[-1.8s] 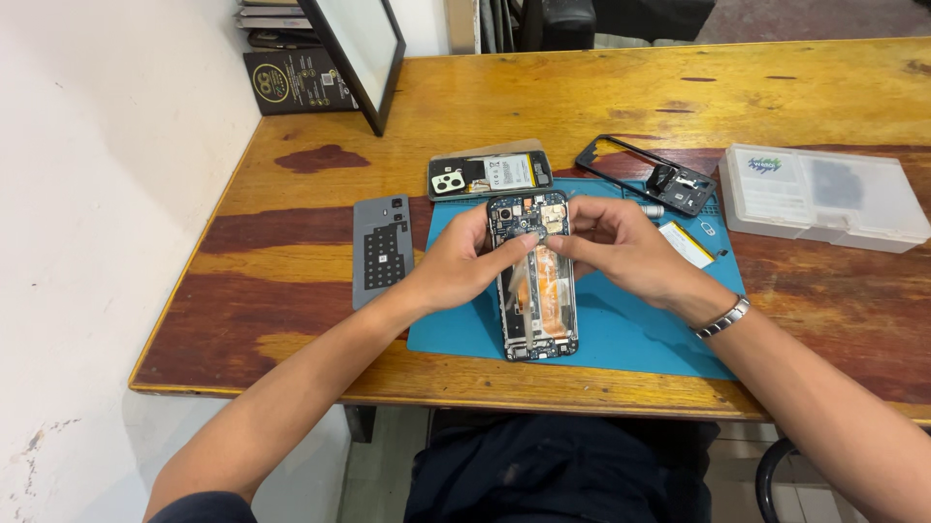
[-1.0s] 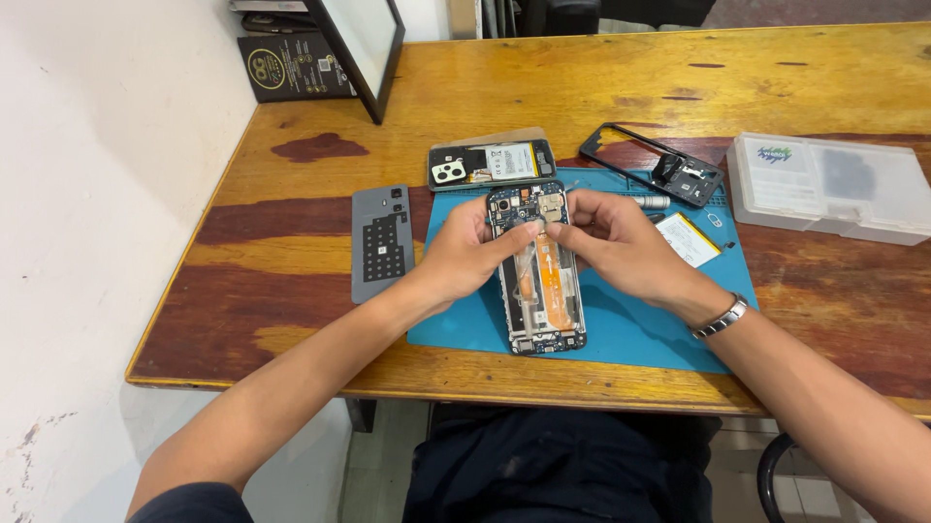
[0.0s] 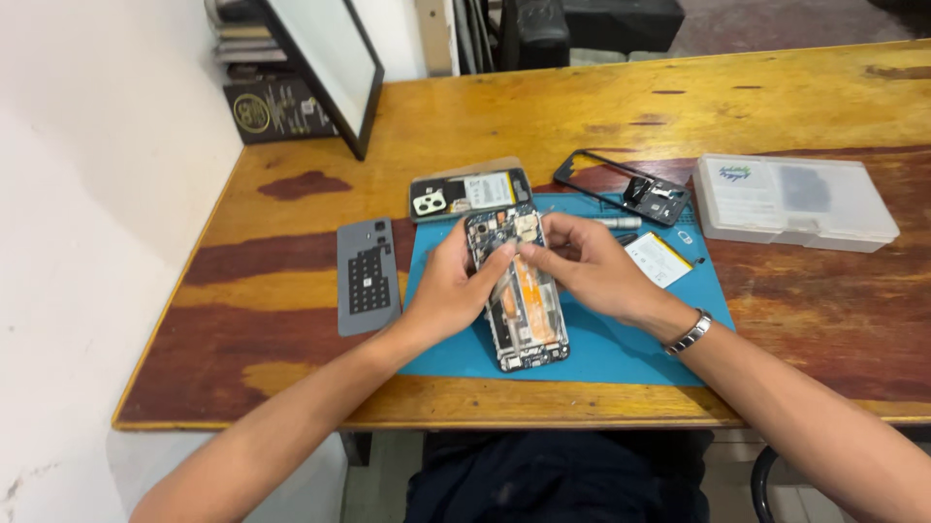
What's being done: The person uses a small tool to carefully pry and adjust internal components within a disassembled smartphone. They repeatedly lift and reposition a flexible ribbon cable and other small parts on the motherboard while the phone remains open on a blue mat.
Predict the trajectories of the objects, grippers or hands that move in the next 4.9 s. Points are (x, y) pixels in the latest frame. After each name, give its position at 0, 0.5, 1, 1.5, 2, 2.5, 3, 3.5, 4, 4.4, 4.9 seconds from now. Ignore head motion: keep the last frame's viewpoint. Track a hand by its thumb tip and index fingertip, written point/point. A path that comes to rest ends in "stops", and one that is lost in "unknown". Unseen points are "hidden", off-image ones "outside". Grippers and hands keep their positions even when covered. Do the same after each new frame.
open smartphone with exposed motherboard and orange ribbon cables: (518, 288) (517, 285) (518, 284) (517, 285) (516, 283) (516, 283) (518, 283) (516, 284) (509, 281) (463, 313) (475, 316)
left hand: (507, 250)/(506, 234) (506, 244)/(512, 226) (509, 246)/(512, 230) (510, 249)/(514, 231) (510, 248)/(513, 227) (493, 233)/(513, 225) (498, 236)/(513, 223) (497, 237)/(511, 224) (494, 233)/(502, 227) (444, 291)/(463, 256) (443, 347)/(449, 267)
right hand: (524, 252)/(516, 254) (525, 249)/(516, 245) (524, 245)/(512, 245) (524, 248)/(514, 245) (527, 248)/(516, 244) (529, 244)/(519, 245) (526, 249)/(517, 244) (525, 238)/(519, 247) (530, 233)/(528, 240) (558, 244)/(567, 237) (550, 254)/(550, 240)

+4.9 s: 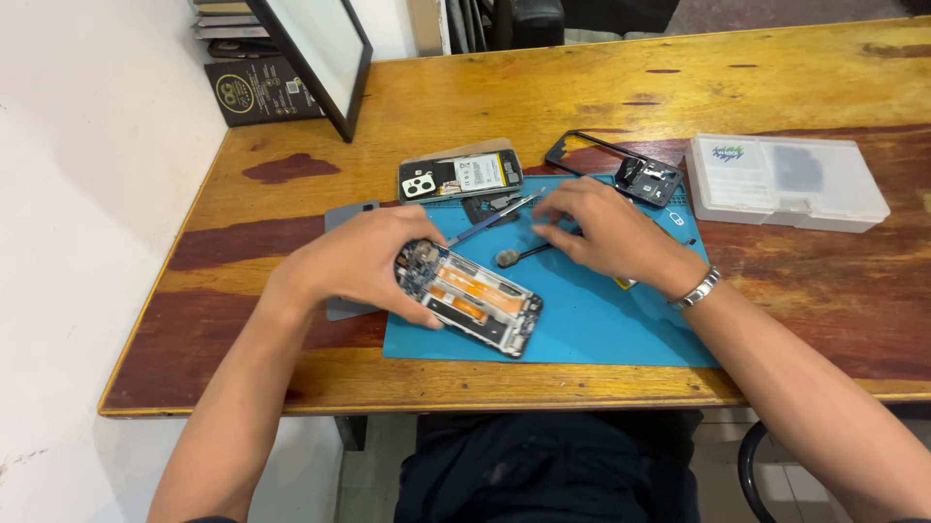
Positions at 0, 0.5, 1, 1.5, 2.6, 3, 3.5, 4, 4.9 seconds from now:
open smartphone with exposed motherboard and orange ribbon cables: (465, 298) (509, 305) (499, 310) stops
blue-handled pry tool: (492, 219) (489, 217) (516, 234) (530, 178) (508, 317) stops
left hand: (433, 329)/(439, 249) (481, 366)/(439, 274) (489, 336)/(466, 280) (497, 302)/(485, 289) (494, 305)/(492, 277) (494, 304)/(498, 272) stops
right hand: (543, 235)/(543, 221) (521, 229)/(510, 210) (528, 230)/(531, 226) (537, 185)/(536, 178) (514, 321)/(534, 314) (513, 320)/(538, 317) (510, 320)/(535, 312) (506, 318)/(537, 314) (511, 317)/(547, 315)

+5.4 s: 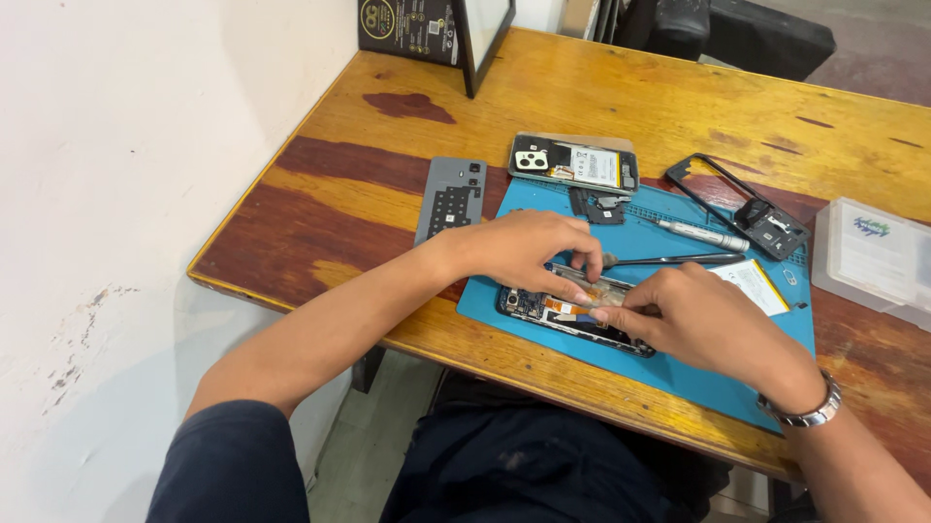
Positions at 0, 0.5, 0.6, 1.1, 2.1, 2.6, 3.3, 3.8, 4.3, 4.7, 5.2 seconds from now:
right hand: (590, 321)/(634, 337) (588, 319)/(629, 334) (582, 314)/(616, 324) (583, 318)/(619, 331) (585, 318)/(617, 324) (580, 316)/(612, 320) (582, 313)/(610, 319) (582, 315)/(616, 323) (583, 319)/(627, 334) (578, 318)/(612, 326) (577, 317)/(610, 326)

